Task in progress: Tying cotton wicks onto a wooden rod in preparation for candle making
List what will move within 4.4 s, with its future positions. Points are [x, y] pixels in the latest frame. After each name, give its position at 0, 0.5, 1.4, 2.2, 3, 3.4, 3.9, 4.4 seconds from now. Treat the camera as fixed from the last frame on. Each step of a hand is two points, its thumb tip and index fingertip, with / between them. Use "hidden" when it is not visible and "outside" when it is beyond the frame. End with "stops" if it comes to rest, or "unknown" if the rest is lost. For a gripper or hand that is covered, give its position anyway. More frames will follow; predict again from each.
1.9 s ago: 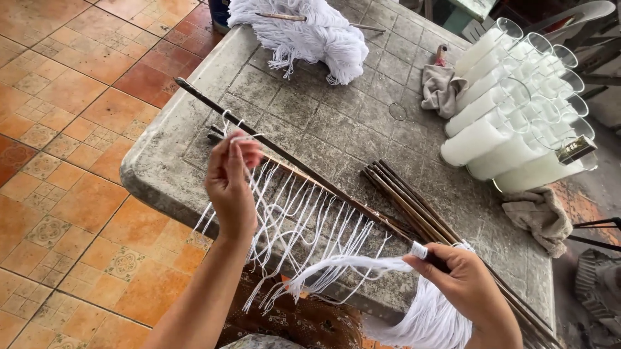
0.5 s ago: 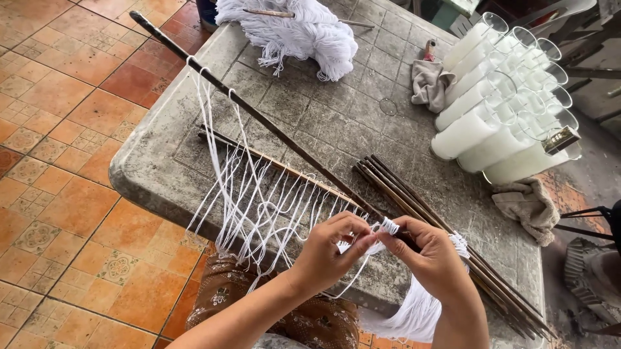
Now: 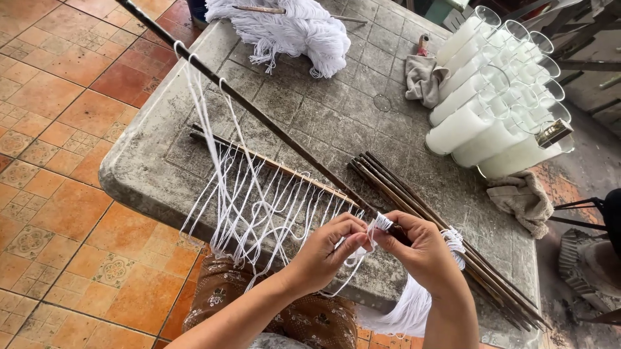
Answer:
dark wooden rod with white wicks: [264, 118] [262, 129] [314, 184] [337, 193] [325, 194] [301, 171] [260, 157] [280, 169]
left hand: [366, 240]/[374, 248] [369, 235]/[363, 227] [201, 146]/[182, 129] [207, 148]/[208, 146] [274, 199]/[262, 195] [228, 187]/[219, 181] [321, 208]/[331, 219] [213, 156]/[226, 151]
right hand: [371, 236]/[369, 238] [365, 235]/[372, 243] [409, 261]/[407, 262] [429, 267]/[435, 251] [418, 263]/[423, 262] [399, 250]/[398, 250] [366, 239]/[366, 244] [381, 247]/[381, 253]

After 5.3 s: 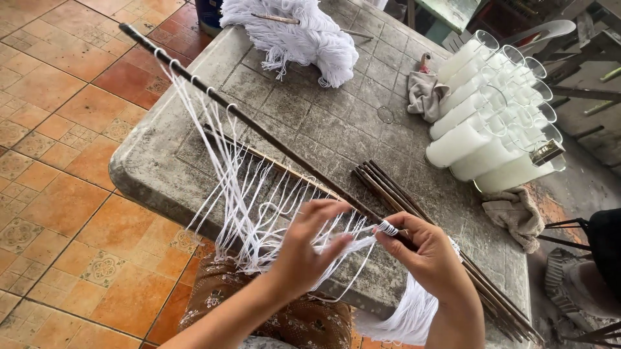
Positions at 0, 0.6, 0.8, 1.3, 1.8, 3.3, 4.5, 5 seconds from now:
dark wooden rod with white wicks: [269, 137] [280, 170] [276, 152] [271, 151] [273, 153] [275, 156] [278, 160] [258, 159]
left hand: [350, 236]/[350, 208] [242, 160]/[252, 151] [251, 176]/[232, 158] [327, 216]/[332, 209] [263, 182]/[261, 175] [336, 221]/[338, 222] [283, 195]/[289, 191] [321, 217]/[331, 225]
right hand: [377, 241]/[376, 236] [381, 251]/[381, 252] [378, 247]/[371, 246] [375, 243]/[379, 247] [373, 244]/[369, 245] [375, 244]/[373, 246] stops

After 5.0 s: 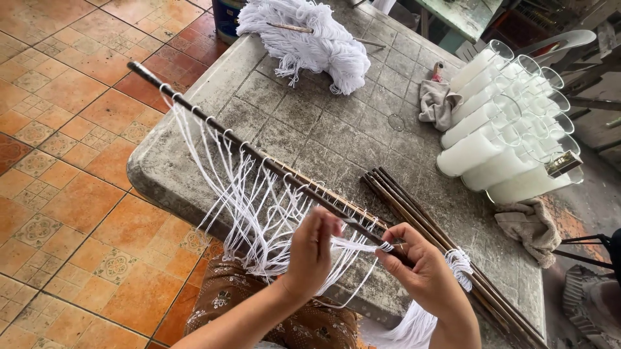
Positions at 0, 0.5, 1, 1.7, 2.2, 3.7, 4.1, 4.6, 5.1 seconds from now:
dark wooden rod with white wicks: [269, 163] [298, 145] [295, 128] [259, 151] [270, 160] [274, 132] [286, 144] [273, 157] [276, 155]
left hand: [329, 221]/[338, 230] [267, 225]/[271, 229] [196, 279]/[184, 269] [358, 235]/[366, 240] [318, 211]/[330, 220] outside unknown
right hand: [378, 259]/[380, 249] [399, 248]/[402, 243] [405, 241]/[409, 238] [377, 253]/[381, 247] [381, 256]/[383, 251] [395, 230]/[398, 229] [402, 245]/[404, 241] [387, 258]/[391, 246] [390, 255]/[391, 246]

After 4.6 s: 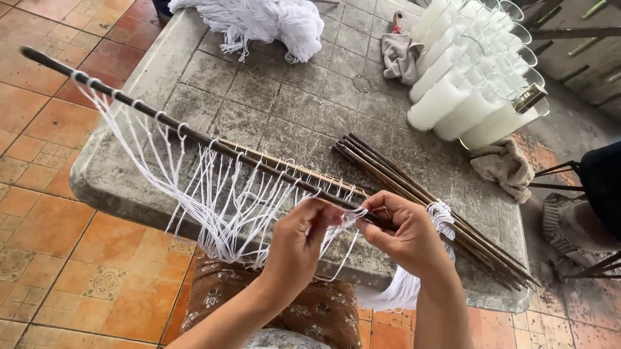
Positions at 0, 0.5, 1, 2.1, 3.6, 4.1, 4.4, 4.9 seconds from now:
dark wooden rod with white wicks: [215, 145] [219, 143] [224, 130] [202, 193] [275, 154] stops
left hand: [331, 219]/[340, 220] [342, 227]/[347, 226] [341, 231]/[348, 235] outside/[104, 348] [271, 155]/[278, 143] [334, 183]/[336, 174] [390, 207]/[394, 199] [429, 198]/[435, 202]
right hand: [357, 230]/[359, 218] [360, 227]/[360, 217] [355, 222]/[356, 211] [474, 249]/[451, 257] [358, 202]/[357, 192] unknown

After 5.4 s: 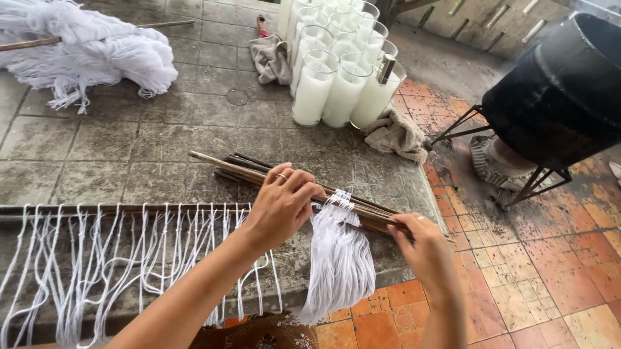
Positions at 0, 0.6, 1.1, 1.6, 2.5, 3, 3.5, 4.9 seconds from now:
light brown wooden rod with white wicks: [318, 195] [49, 132] [45, 196] [51, 195] [78, 201] [91, 201] [100, 210] [175, 207]
left hand: [310, 198]/[321, 195] [244, 303]/[281, 285] [218, 313]/[192, 250] unknown
right hand: [391, 236]/[390, 224] [271, 229]/[259, 220] [214, 237]/[206, 228] [227, 241]/[222, 233] [224, 262]/[226, 252] [229, 255]/[234, 258] [231, 257]/[241, 260] [269, 250]/[269, 248]

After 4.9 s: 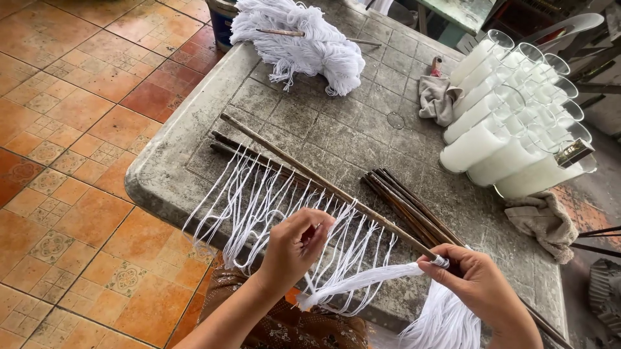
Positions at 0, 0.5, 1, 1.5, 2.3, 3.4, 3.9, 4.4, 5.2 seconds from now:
light brown wooden rod with white wicks: [335, 191] [335, 193] [336, 197] [328, 203] [357, 204] [280, 180] [296, 189] [302, 195] [318, 196]
left hand: [327, 230]/[330, 227] [336, 229]/[341, 221] [303, 208]/[304, 206] [312, 210]/[282, 170] [247, 189]/[252, 180] [394, 270]/[393, 264] [330, 234]/[337, 234] [312, 226]/[320, 226] [298, 220]/[293, 196]
right hand: [421, 268]/[418, 266] [421, 270]/[420, 266] [419, 270]/[418, 270] [414, 270]/[411, 271] [436, 275]/[433, 269] [405, 271]/[408, 271] [402, 269]/[405, 269] [400, 269]/[405, 271] [406, 267]/[412, 271]

